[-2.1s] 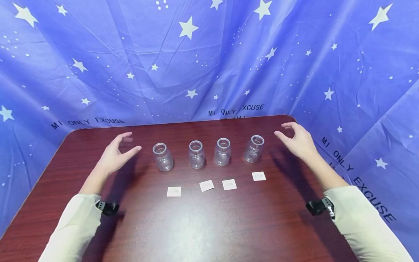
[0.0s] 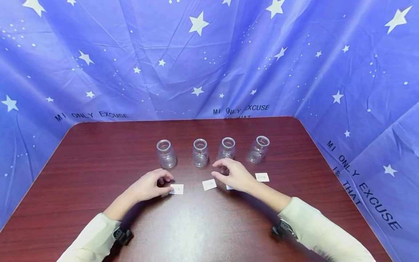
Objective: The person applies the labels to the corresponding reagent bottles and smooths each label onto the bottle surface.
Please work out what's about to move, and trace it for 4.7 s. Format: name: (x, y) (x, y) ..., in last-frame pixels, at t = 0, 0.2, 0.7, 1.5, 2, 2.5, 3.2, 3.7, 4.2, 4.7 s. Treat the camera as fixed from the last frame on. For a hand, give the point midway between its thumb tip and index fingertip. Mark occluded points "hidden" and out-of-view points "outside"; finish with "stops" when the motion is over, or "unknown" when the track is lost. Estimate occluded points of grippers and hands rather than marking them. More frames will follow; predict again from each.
small white adhesive label: (177, 189) (177, 189) (177, 189) (177, 189) (176, 189) (176, 188) (181, 181) (186, 178) (187, 176) (193, 177)
left hand: (174, 186) (174, 187) (175, 189) (175, 190) (174, 191) (173, 190) (175, 186) (180, 185) (183, 184) (188, 185)
right hand: (216, 171) (209, 173) (193, 181) (183, 191) (183, 191) (183, 190) (189, 183) (193, 181) (195, 179) (193, 182)

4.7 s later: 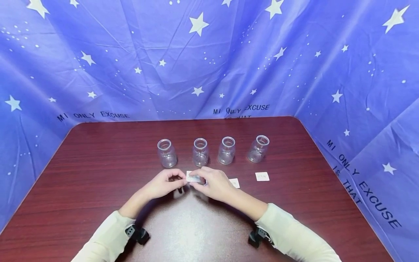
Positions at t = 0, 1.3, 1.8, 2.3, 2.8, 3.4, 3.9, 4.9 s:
small white adhesive label: (193, 176) (196, 180) (196, 178) (198, 176) (200, 172) (205, 169) stops
pale label backing paper: hidden hidden hidden hidden (197, 175) (196, 174) (190, 178) (180, 182)
left hand: (188, 184) (195, 183) (196, 180) (196, 180) (194, 181) (191, 182) (187, 184) (174, 189)
right hand: (193, 181) (197, 181) (201, 180) (205, 177) (209, 173) (215, 169) stops

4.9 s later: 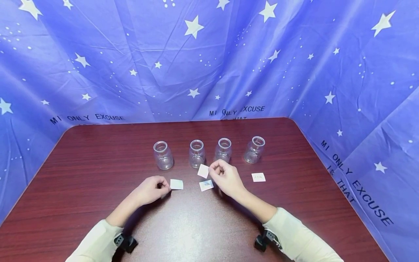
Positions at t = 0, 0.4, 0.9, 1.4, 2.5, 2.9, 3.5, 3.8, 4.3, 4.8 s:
small white adhesive label: (204, 171) (203, 172) (202, 172) (201, 173) (195, 174) (194, 174) (195, 173) (195, 172) (193, 173) (186, 170)
left hand: (170, 191) (169, 192) (173, 187) (182, 181) (194, 176) (194, 177) (191, 178) (190, 178) (187, 177) (182, 174)
right hand: (213, 171) (212, 171) (211, 172) (208, 172) (200, 178) (199, 180) (199, 181) (200, 180) (204, 174) (197, 170)

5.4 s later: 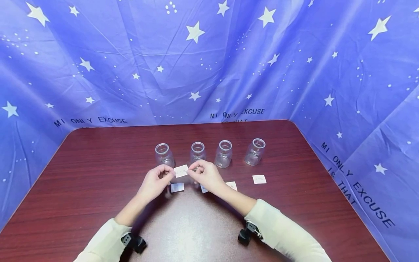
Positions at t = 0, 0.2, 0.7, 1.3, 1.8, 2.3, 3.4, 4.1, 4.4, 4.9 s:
small white adhesive label: (181, 171) (179, 170) (173, 169) (168, 167) (167, 165) stops
left hand: (176, 175) (174, 175) (168, 173) (165, 172) (163, 171) (162, 169) (161, 162) stops
right hand: (190, 172) (187, 172) (182, 170) (177, 168) (175, 165) (174, 163) (175, 157) (172, 162) stops

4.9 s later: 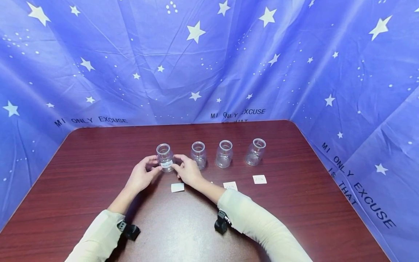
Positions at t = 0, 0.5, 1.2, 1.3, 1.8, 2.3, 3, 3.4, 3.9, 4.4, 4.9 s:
left hand: (161, 163) (160, 165) (174, 176) (178, 177) (193, 179) (202, 184) (206, 190) (206, 190) (206, 191) (205, 189) (204, 185)
right hand: (174, 161) (177, 165) (189, 176) (191, 177) (204, 179) (214, 183) (213, 189) (213, 189) (213, 189) (214, 188) (214, 182)

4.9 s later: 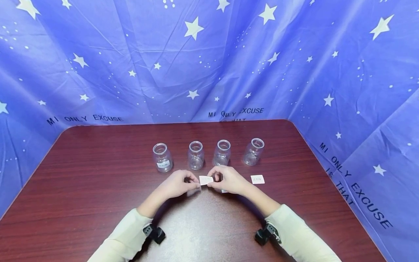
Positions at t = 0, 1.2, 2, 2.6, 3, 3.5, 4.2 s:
small white adhesive label: (206, 180) (205, 178) (204, 178) (205, 177) (205, 176) (206, 175) (210, 169)
right hand: (212, 183) (206, 182) (207, 181) (208, 179) (212, 177) (214, 175) (220, 169)

